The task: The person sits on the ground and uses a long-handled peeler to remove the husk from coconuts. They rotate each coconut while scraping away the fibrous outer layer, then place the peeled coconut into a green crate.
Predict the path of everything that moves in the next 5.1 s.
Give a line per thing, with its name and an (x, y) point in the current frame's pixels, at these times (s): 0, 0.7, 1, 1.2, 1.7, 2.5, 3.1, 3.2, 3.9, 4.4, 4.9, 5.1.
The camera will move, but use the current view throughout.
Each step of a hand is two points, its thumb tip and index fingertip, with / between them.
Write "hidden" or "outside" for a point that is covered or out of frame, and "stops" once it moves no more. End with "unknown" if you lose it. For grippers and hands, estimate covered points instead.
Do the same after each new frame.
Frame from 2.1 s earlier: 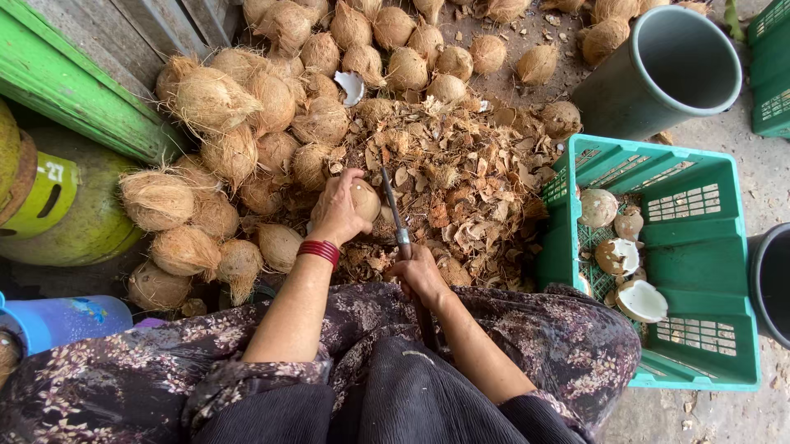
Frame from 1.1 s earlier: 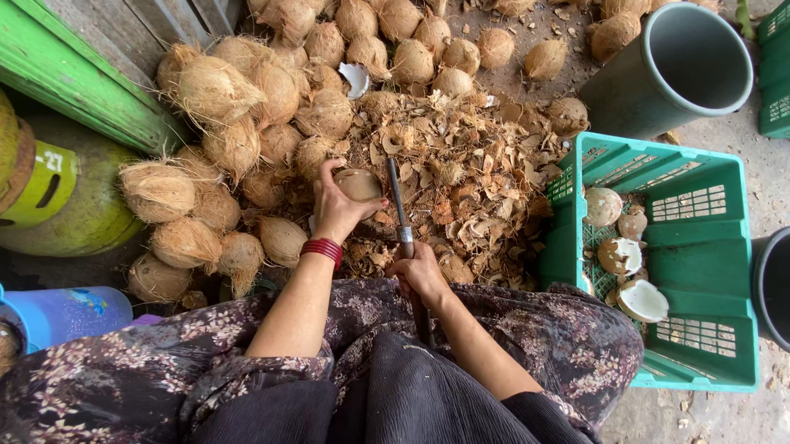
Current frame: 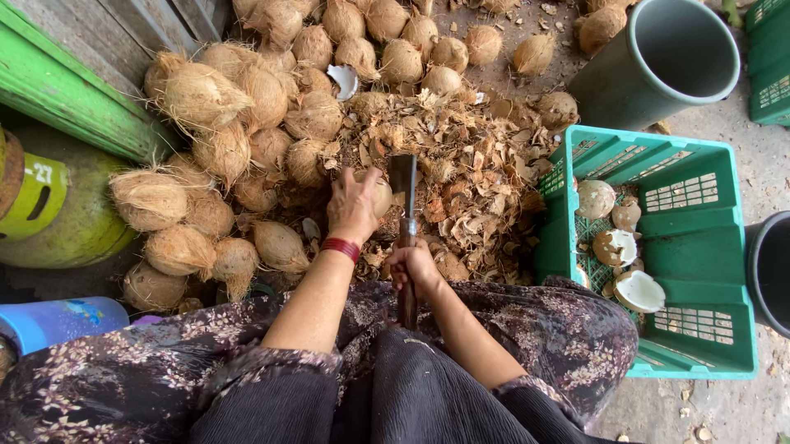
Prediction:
long-handled metal cleaver: (409, 224) (398, 226) (398, 239) (398, 219) (402, 222) (405, 218) (392, 225) (398, 220) (391, 226) (408, 220) (403, 234) (398, 213)
smooth round tan coconut: (373, 197) (356, 187) (353, 198) (360, 198) (361, 201) (358, 192) (360, 186) (363, 183) (355, 191) (313, 207) (386, 182) (496, 200)
left hand: (366, 213)/(374, 175) (379, 214)/(353, 172) (374, 218)/(340, 169) (377, 220)/(359, 174) (382, 218)/(361, 170) (374, 215)/(351, 160) (375, 189)/(374, 181) (375, 213)/(368, 159) (380, 201)/(353, 163) (312, 205)/(306, 185) (388, 162)/(413, 157) (527, 183)/(526, 189)
right hand: (383, 256)/(388, 249) (383, 264)/(393, 264) (385, 271)/(392, 264) (389, 256)/(393, 253) (391, 260)/(397, 255) (395, 250)/(398, 244) (388, 259)/(386, 247) (385, 256)/(389, 249) (389, 255)/(384, 248) (396, 252)/(402, 246) (386, 249)/(390, 245) (393, 241)/(395, 238)

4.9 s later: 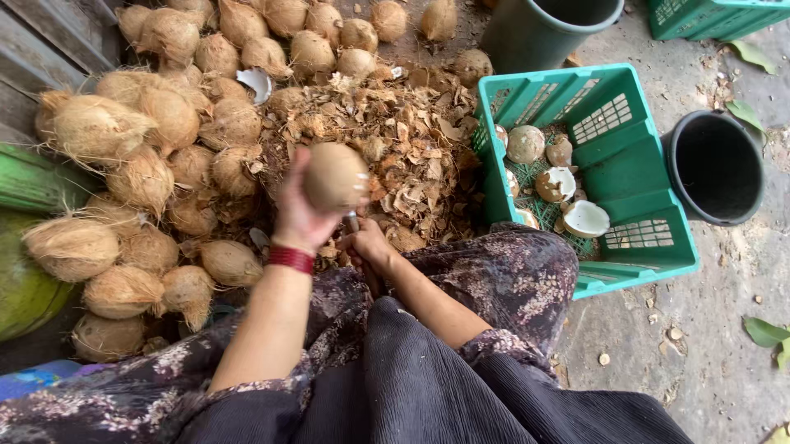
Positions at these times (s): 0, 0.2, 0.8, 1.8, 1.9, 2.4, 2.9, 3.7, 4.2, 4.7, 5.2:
long-handled metal cleaver: (353, 223) (343, 204) (369, 226) (328, 217) (329, 217) (328, 216) (326, 218) (330, 227) (324, 222) (339, 214) (348, 210)
smooth round tan coconut: (334, 178) (449, 172) (531, 179) stops
fibrous coconut with pointed tuft: (188, 290) (188, 290) (188, 290) (188, 290) (188, 290) (188, 290) (169, 271) (272, 222) (278, 201) (291, 180) (286, 195)
left hand: (299, 153)/(331, 145) (443, 145)/(452, 152) (370, 172)/(361, 153) (263, 296)/(260, 298) (255, 288)/(253, 285) (138, 306)/(136, 313) (191, 260)/(158, 290) (282, 246)/(230, 199) (302, 223)/(236, 183) (313, 213)/(275, 164) (309, 220)/(250, 163)
right hand: (339, 241)/(342, 237) (344, 232)/(345, 229) (361, 252)/(363, 251) (341, 237)/(338, 239) (343, 243)/(341, 241) (344, 240)/(341, 238) (338, 242)/(338, 233) (327, 262)/(328, 246) (320, 246)/(315, 240) (338, 253)/(340, 248) (343, 250)/(348, 241)

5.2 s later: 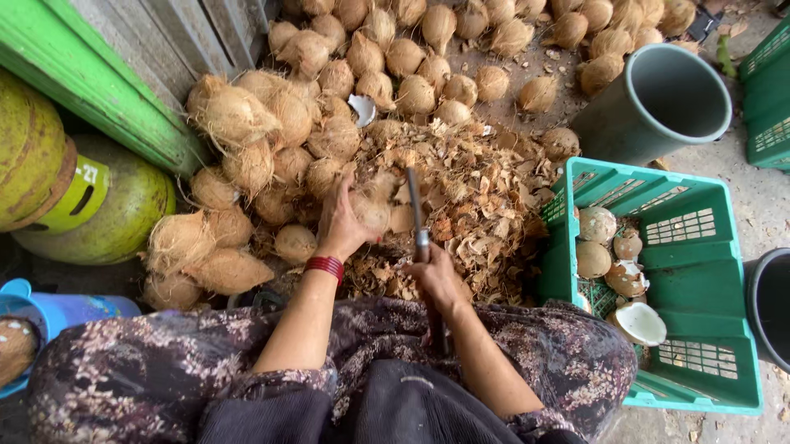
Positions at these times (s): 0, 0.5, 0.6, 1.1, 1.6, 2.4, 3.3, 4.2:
long-handled metal cleaver: (421, 236) (479, 225) (455, 239) (428, 246) (429, 237) (423, 242) (420, 251) (505, 209)
fibrous coconut with pointed tuft: (368, 207) (374, 205) (372, 209) (383, 208) (385, 211) (389, 210) (356, 215) (367, 211)
left hand: (382, 235)/(348, 171) (384, 236)/(360, 180) (381, 228)/(364, 176) (380, 223)/(380, 183) (394, 237)/(381, 189) (389, 239)/(389, 195) (378, 233)/(343, 198) (382, 245)/(350, 191)
right hand: (407, 272)/(412, 265) (439, 248)/(445, 251) (420, 242)/(424, 236) (411, 257)/(420, 260) (418, 267)/(418, 250) (408, 272)/(407, 265) (413, 285)/(415, 284) (496, 227)/(496, 222)

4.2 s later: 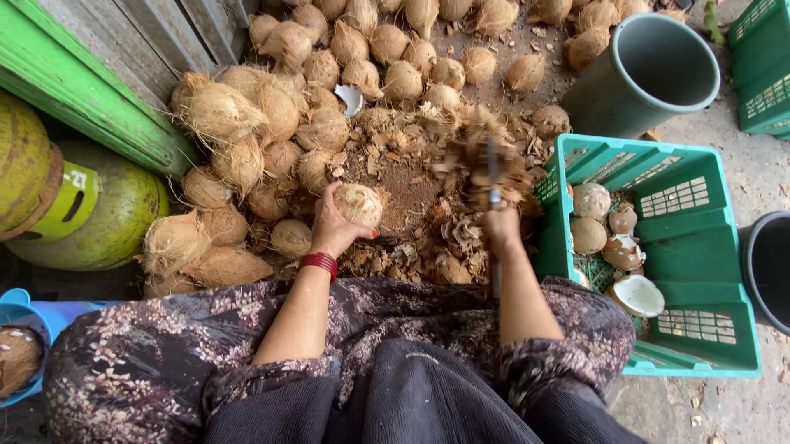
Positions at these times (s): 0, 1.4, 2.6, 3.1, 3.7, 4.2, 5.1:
long-handled metal cleaver: (495, 196) (433, 243) (408, 236) (400, 228) (389, 237) (403, 230) (404, 236)
left hand: (374, 238)/(339, 186) (375, 237)/(354, 181) (373, 225)/(356, 173) (375, 225)/(357, 169) (370, 228)/(358, 174) (370, 230)/(360, 177) (374, 232)/(359, 182)
right hand: (487, 215)/(486, 210) (400, 256)/(407, 259) (400, 268)/(404, 261) (396, 265)/(402, 259) (390, 272)/(390, 261) (389, 267)/(398, 261) (393, 256)/(405, 258)

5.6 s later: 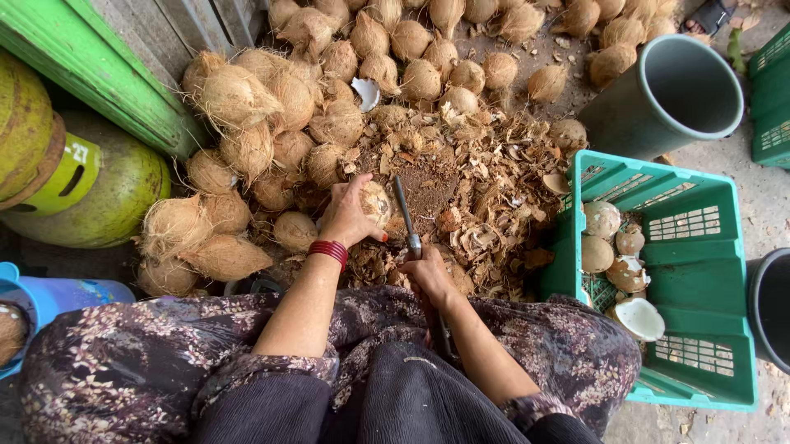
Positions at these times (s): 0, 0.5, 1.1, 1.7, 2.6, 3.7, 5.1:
right hand: (401, 264)/(407, 259) (396, 268)/(397, 262) (402, 262)/(398, 264) (405, 256)/(403, 251) stops

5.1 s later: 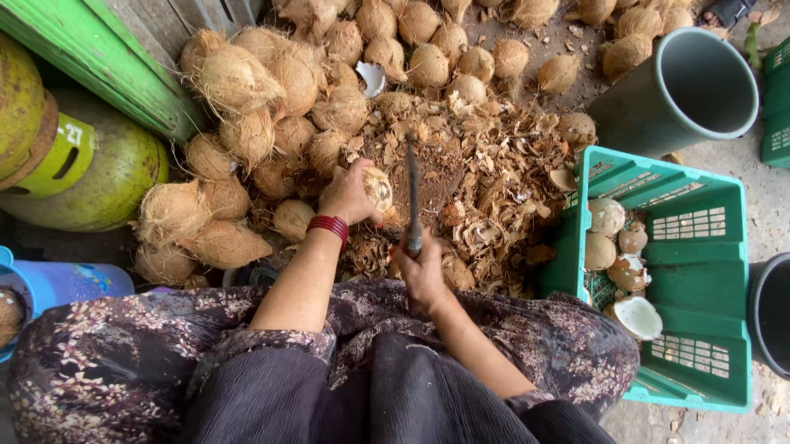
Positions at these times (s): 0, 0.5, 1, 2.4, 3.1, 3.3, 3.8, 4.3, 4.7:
long-handled metal cleaver: (413, 238) (399, 232) (408, 232) (408, 225) (417, 230) (411, 229) (400, 229) (413, 240) (418, 228)
right hand: (396, 247)/(402, 243) (389, 265)/(394, 256) (387, 265)/(394, 258) (392, 260)/(398, 252) (395, 258)/(409, 254) (392, 255)/(401, 246) (385, 260)/(391, 253) (395, 247)/(408, 252) (399, 249)/(404, 247)

